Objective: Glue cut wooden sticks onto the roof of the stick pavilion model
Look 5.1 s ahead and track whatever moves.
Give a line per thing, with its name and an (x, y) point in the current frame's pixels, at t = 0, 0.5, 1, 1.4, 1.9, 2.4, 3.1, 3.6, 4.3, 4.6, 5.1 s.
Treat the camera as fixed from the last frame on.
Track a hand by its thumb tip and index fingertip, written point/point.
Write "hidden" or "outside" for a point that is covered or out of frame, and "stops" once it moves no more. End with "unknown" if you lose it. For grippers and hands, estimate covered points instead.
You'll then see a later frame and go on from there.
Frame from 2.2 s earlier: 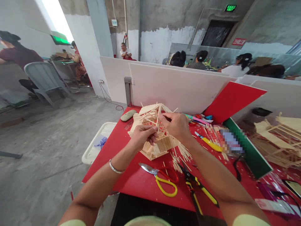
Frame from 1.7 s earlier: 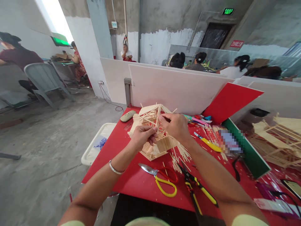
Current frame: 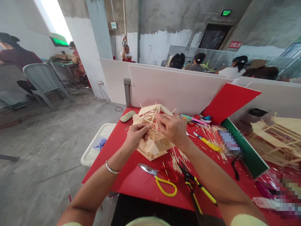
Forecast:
yellow hot glue gun: hidden hidden hidden (210, 173) (210, 173) (202, 104) (158, 92) (162, 89) stops
right hand: (160, 120)/(155, 112) (160, 120)/(155, 112) (160, 120)/(155, 112) (185, 137)/(184, 135) (209, 178)/(212, 181) (204, 119)/(208, 113) (172, 97)/(174, 85) (175, 95)/(177, 84) stops

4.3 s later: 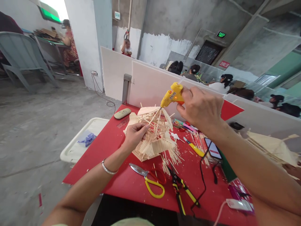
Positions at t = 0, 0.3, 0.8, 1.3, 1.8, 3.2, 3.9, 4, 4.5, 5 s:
yellow hot glue gun: (173, 95) (174, 94) (175, 94) (164, 105) (160, 109) (168, 104) (175, 98) stops
thin wooden stick: (155, 116) (155, 116) (155, 116) (147, 118) (148, 119) (151, 116) (154, 117) stops
left hand: (150, 125)/(150, 129) (150, 125)/(150, 129) (150, 125)/(149, 129) (144, 127)/(144, 131) (146, 127)/(146, 132) (147, 125)/(147, 128) stops
right hand: (180, 102)/(183, 91) (182, 102)/(183, 91) (182, 102)/(184, 91) (173, 111)/(174, 102) (170, 115)/(169, 104) (176, 111)/(178, 103) (184, 106)/(186, 94) stops

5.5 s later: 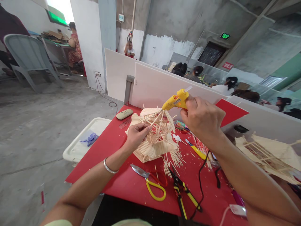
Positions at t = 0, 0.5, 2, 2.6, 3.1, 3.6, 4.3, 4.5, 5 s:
yellow hot glue gun: (177, 100) (179, 100) (178, 100) (178, 101) (179, 100) (179, 99) (180, 100) (179, 102) (165, 111)
thin wooden stick: (157, 118) (157, 118) (155, 119) (155, 119) (156, 118) (155, 118) (156, 118) (154, 119) (149, 124)
left hand: (152, 126)/(151, 129) (152, 126)/(151, 129) (151, 128)/(149, 129) (150, 127)/(148, 128) (151, 127)/(149, 128) (151, 127)/(148, 129) (150, 127)/(149, 128) (149, 125)/(147, 132) (144, 126)/(144, 131)
right hand: (187, 107)/(186, 98) (188, 107)/(188, 97) (185, 109)/(188, 97) (185, 109)/(188, 97) (186, 108)/(188, 97) (185, 108)/(188, 96) (186, 108)/(190, 97) (183, 110)/(188, 99) (173, 118)/(175, 108)

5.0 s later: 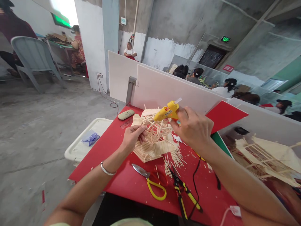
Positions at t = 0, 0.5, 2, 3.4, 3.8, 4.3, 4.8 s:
yellow hot glue gun: (168, 112) (176, 117) (206, 184) (208, 188) stops
short wooden stick: hidden hidden hidden hidden (175, 173) (175, 177) (160, 178)
left hand: (146, 126)/(147, 131) (133, 126)/(133, 126) (173, 184)/(174, 186) (171, 177)/(167, 183) (180, 171)/(177, 174) (178, 181)/(174, 187) (169, 182)/(165, 187)
right hand: (175, 118)/(177, 109) (181, 124)/(184, 114) (206, 192)/(208, 192) (179, 161)/(178, 163) (177, 179)/(175, 185) (183, 189)/(179, 189) (169, 192)/(164, 187)

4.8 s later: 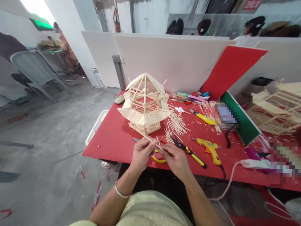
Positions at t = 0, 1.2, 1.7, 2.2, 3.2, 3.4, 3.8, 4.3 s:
short wooden stick: (150, 141) (154, 115) (158, 100) (155, 93) (179, 135) hidden hidden hidden
long wooden stick: (180, 110) (180, 110) (180, 110) (180, 110) (180, 110) (180, 110) (184, 106) (192, 96)
left hand: (157, 142)/(156, 147) (156, 127)/(157, 132) (161, 107)/(161, 111) (160, 102)/(159, 104) (183, 143)/(185, 146) (179, 141)/(181, 144) (172, 135)/(174, 137) (155, 134)/(156, 132)
right hand: (160, 151)/(156, 148) (154, 121)/(152, 120) (162, 114)/(158, 111) (157, 106)/(152, 110) (181, 131)/(182, 134) (182, 118)/(185, 122) unknown

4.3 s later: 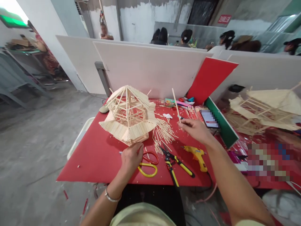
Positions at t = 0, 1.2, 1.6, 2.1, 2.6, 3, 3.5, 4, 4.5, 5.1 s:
black and yellow snips: (173, 161) (173, 161) (173, 161) (173, 161) (173, 161) (173, 161) (173, 161) (172, 159) (169, 153) (164, 141)
long wooden stick: (176, 105) (116, 104) (116, 104) (117, 108) (116, 108) (114, 105) (117, 102) (115, 103) (112, 102) (110, 103)
left hand: (141, 147)/(143, 144) (121, 114)/(121, 115) (119, 113)/(120, 114) (117, 110)/(120, 112) (117, 109)/(119, 112) (116, 110)/(119, 113) (121, 113)/(120, 113) (118, 111)/(119, 115) (116, 111)/(117, 114) (113, 113)/(114, 116)
right hand: (179, 124)/(178, 126) (130, 109)/(128, 108) (113, 89)/(119, 91) (114, 90)/(119, 92) (113, 90)/(119, 92) (114, 91)/(118, 92) (180, 135)/(181, 135) (172, 174)/(180, 156) unknown

